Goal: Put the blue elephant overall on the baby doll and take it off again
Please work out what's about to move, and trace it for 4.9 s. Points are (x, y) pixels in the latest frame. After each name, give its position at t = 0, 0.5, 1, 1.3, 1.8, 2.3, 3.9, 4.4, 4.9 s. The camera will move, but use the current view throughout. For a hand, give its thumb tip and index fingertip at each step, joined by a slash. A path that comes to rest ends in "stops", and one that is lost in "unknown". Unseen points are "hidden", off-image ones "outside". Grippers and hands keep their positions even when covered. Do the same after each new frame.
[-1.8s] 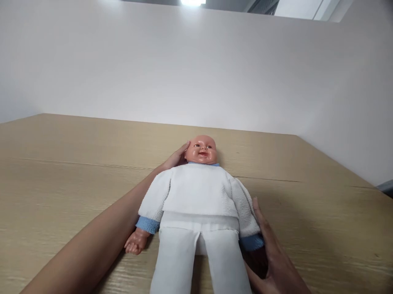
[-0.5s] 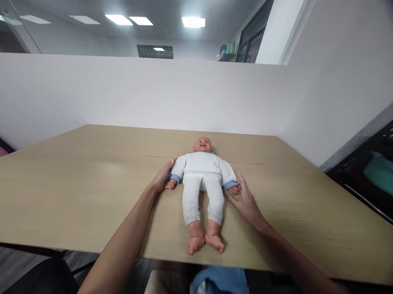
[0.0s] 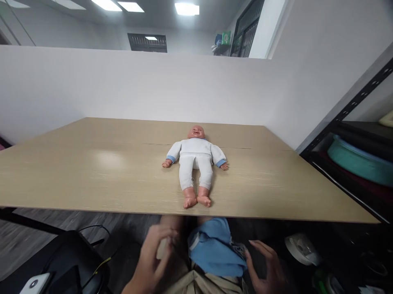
blue elephant overall: (216, 249) (215, 255) (216, 238) (215, 178) (216, 172) (220, 173) (204, 170) (205, 169) (204, 162)
left hand: (170, 235)/(175, 229) outside/(207, 277) (196, 210)/(202, 179) (203, 154)/(201, 148) (201, 132)/(200, 128) (203, 141)/(204, 136) (191, 131)/(193, 133) (192, 131)/(194, 133) (181, 145)/(184, 142)

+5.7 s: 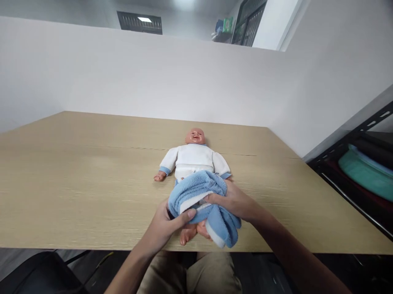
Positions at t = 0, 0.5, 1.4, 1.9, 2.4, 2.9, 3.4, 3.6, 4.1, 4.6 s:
baby doll in white clothes: (195, 168) (195, 168) (195, 168) (194, 159) stops
blue elephant overall: (204, 203) (198, 205) (191, 210) (190, 188) (194, 191) (200, 191) (204, 191) stops
left hand: (194, 207)/(194, 201) (186, 198)/(187, 188) (180, 209)/(181, 200) (176, 186)/(180, 182) (173, 184)/(172, 169) (202, 180)/(200, 174) (202, 187)/(203, 181) (204, 182)/(210, 179) (204, 183)/(207, 185) (198, 184)/(201, 183)
right hand: (202, 199)/(198, 190) (200, 204)/(197, 199) (189, 207)/(188, 198) (193, 194)/(192, 185) (206, 184)/(200, 177) (211, 185)/(205, 174) (214, 177)/(211, 172) (213, 192)/(209, 190) (218, 196)/(210, 197) (226, 195)/(209, 197)

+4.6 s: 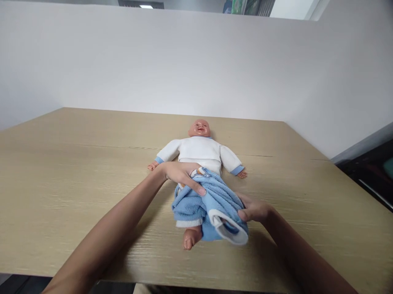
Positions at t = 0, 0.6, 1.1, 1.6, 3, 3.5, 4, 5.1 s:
baby doll in white clothes: (200, 162) (200, 162) (200, 162) (200, 162) (198, 165) stops
blue elephant overall: (208, 204) (208, 200) (205, 225) (206, 229) (203, 196) (198, 197) (195, 182) (196, 181)
left hand: (202, 199)/(206, 196) (206, 199)/(210, 193) (211, 222)/(218, 204) (206, 228)/(214, 198) (180, 190)/(177, 186) (178, 181)/(184, 175) (179, 152)/(183, 155) (177, 155)/(177, 162)
right hand: (240, 217)/(216, 213) (224, 189)/(215, 182) (213, 236)/(215, 226) (223, 232)/(226, 215) (219, 173)/(217, 175) (217, 175)/(216, 176) (221, 158)/(222, 163) (219, 158)/(214, 157)

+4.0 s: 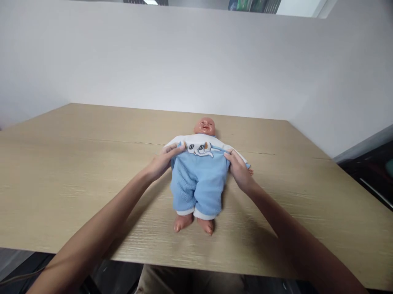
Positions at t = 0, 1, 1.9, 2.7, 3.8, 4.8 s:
left hand: (185, 147)/(189, 150) (182, 150)/(182, 157) (180, 156)/(181, 159) (183, 150)/(184, 154) (183, 151)/(186, 152) (180, 148)/(180, 146)
right hand: (225, 154)/(226, 159) (223, 154)/(217, 153) (225, 157)/(218, 156) (223, 156)/(221, 160) (223, 155)/(219, 155) (216, 137)/(213, 138)

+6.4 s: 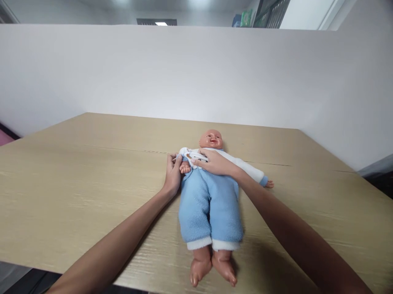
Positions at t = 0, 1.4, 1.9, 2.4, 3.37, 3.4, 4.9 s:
right hand: (192, 160)/(198, 162) (208, 149)/(208, 152) (209, 149)/(210, 152) (210, 148)/(209, 150) (207, 155)/(211, 155) stops

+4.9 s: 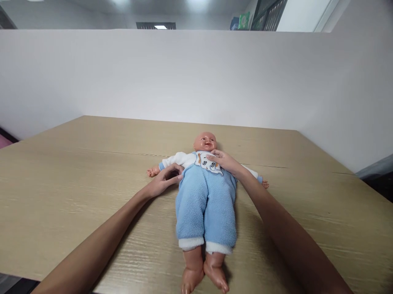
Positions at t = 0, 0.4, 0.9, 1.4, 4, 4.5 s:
left hand: (182, 176)/(183, 175) (183, 169)/(183, 173) (185, 167)/(185, 169) (216, 162)/(215, 157) (219, 157)/(219, 154) (220, 154)/(219, 151)
right hand: (205, 156)/(209, 159) (205, 156)/(210, 159) (223, 164)/(226, 160) (252, 186)/(254, 174) (230, 164)/(227, 162) (248, 181)/(248, 174)

